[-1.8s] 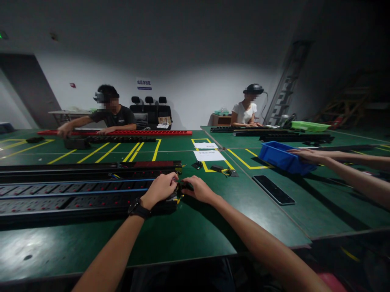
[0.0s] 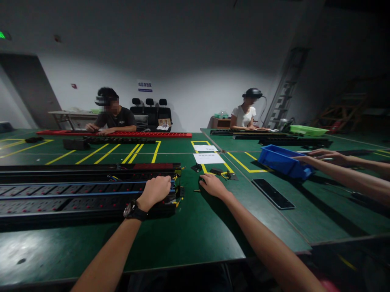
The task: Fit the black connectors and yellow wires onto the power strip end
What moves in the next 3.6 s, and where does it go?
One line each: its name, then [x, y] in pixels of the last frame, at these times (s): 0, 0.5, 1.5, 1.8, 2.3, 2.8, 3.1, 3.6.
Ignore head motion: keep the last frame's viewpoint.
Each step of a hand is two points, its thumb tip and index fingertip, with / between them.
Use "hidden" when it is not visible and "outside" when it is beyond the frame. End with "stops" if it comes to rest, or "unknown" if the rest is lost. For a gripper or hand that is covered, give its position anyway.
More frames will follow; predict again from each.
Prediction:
small brass pin: [197, 191] [197, 191] [197, 191] [197, 191] [197, 191] [197, 191] [196, 190] [183, 189]
left hand: [168, 181]/[168, 185] [168, 182]/[168, 185] [168, 182]/[168, 186] [168, 181]/[168, 185] [169, 182]/[168, 186] [168, 182]/[169, 185] [168, 182]/[168, 185] [181, 189]/[182, 185]
right hand: [201, 181]/[200, 178] [201, 181]/[200, 178] [201, 181]/[200, 179] [201, 181]/[200, 178] [200, 181]/[200, 179] [197, 182]/[198, 185] [196, 189]/[198, 189] [183, 190]/[187, 189]

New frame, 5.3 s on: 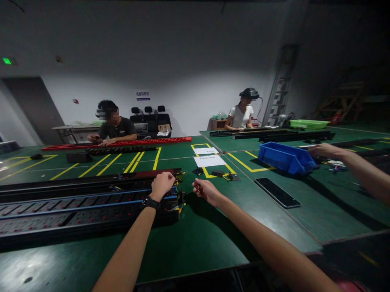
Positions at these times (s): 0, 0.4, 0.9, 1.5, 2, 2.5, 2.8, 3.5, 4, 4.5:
black connector with yellow wire: [218, 174] [218, 174] [218, 174] [218, 174] [218, 174] [218, 174] [215, 173] [203, 179] [182, 180] [202, 178]

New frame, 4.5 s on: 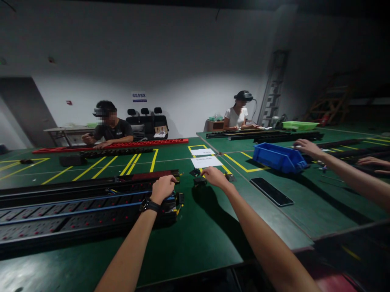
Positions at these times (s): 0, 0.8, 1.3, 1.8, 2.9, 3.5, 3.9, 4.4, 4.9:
black connector with yellow wire: [196, 173] [196, 173] [196, 173] [196, 173] [196, 173] [196, 173] [196, 173] [192, 173] [181, 176]
black connector with yellow wire: [199, 179] [201, 175] [182, 178] [179, 183] [179, 186] hidden hidden hidden hidden
right hand: [206, 175]/[201, 177] [204, 174]/[202, 173] [187, 180]/[187, 180] [184, 184]/[183, 184] [186, 192]/[174, 182] [202, 179]/[199, 176] [218, 175]/[216, 176] [195, 176]/[193, 176] [184, 177]/[182, 174]

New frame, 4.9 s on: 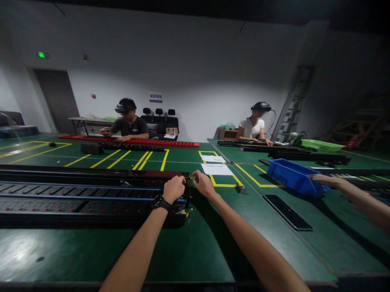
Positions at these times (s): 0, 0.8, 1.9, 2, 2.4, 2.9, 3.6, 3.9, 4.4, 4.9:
black connector with yellow wire: [193, 178] [192, 179] [204, 179] [204, 177] [196, 178] [194, 176] [193, 180] stops
left hand: [181, 185]/[185, 183] [181, 185]/[185, 185] [181, 184]/[185, 184] [181, 184]/[185, 184] [181, 184]/[185, 184] [181, 184]/[185, 184] [181, 187]/[184, 186] [182, 185]/[186, 184] [180, 185]/[182, 185] [184, 191]/[181, 196]
right hand: [195, 180]/[192, 176] [195, 178]/[195, 174] [209, 178]/[206, 174] [209, 176]/[207, 173] [200, 177]/[196, 174] [198, 177]/[196, 174] [194, 182]/[193, 181] [204, 178]/[203, 178] [207, 191]/[206, 194] [190, 195]/[192, 199]

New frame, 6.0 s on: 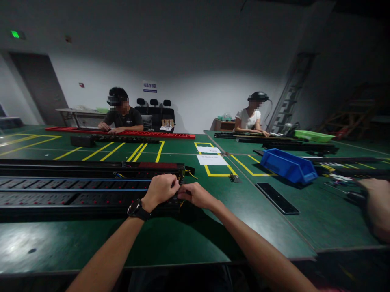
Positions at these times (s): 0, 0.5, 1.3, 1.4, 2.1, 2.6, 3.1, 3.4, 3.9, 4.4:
black connector with yellow wire: [235, 178] [235, 178] [235, 178] [235, 178] [229, 178] [225, 177] [207, 185] [207, 191] [192, 200] [190, 200]
left hand: [176, 181]/[173, 186] [178, 187]/[175, 192] [180, 196]/[175, 202] [181, 197]/[176, 202] [184, 200]/[180, 202] [183, 198]/[180, 201] [182, 200]/[180, 202] [184, 204]/[180, 202] [185, 199]/[180, 202] [186, 196]/[180, 202]
right hand: [179, 197]/[180, 198] [188, 196]/[180, 200] [182, 196]/[183, 200] [181, 194]/[184, 200] [229, 162]/[226, 167] [225, 177]/[225, 179] [208, 187]/[206, 182] [208, 199]/[203, 190] [195, 208]/[190, 200] [190, 205]/[189, 198]

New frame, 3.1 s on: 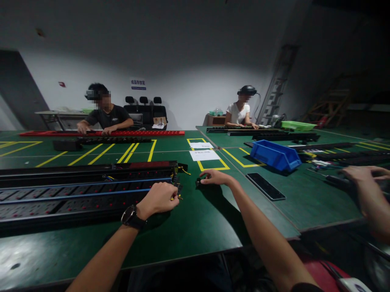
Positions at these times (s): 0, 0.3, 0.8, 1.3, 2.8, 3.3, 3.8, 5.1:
black connector with yellow wire: [200, 181] [200, 186] [185, 197] [183, 197] [178, 203] stops
left hand: [175, 197]/[173, 200] [177, 201]/[173, 200] [178, 196]/[173, 199] [179, 194]/[173, 200] [161, 182]/[158, 189] stops
right hand: [201, 182]/[199, 178] [201, 194]/[197, 185] [188, 204]/[183, 197] [184, 201]/[182, 195] [190, 175]/[190, 173] [191, 175]/[190, 173] unknown

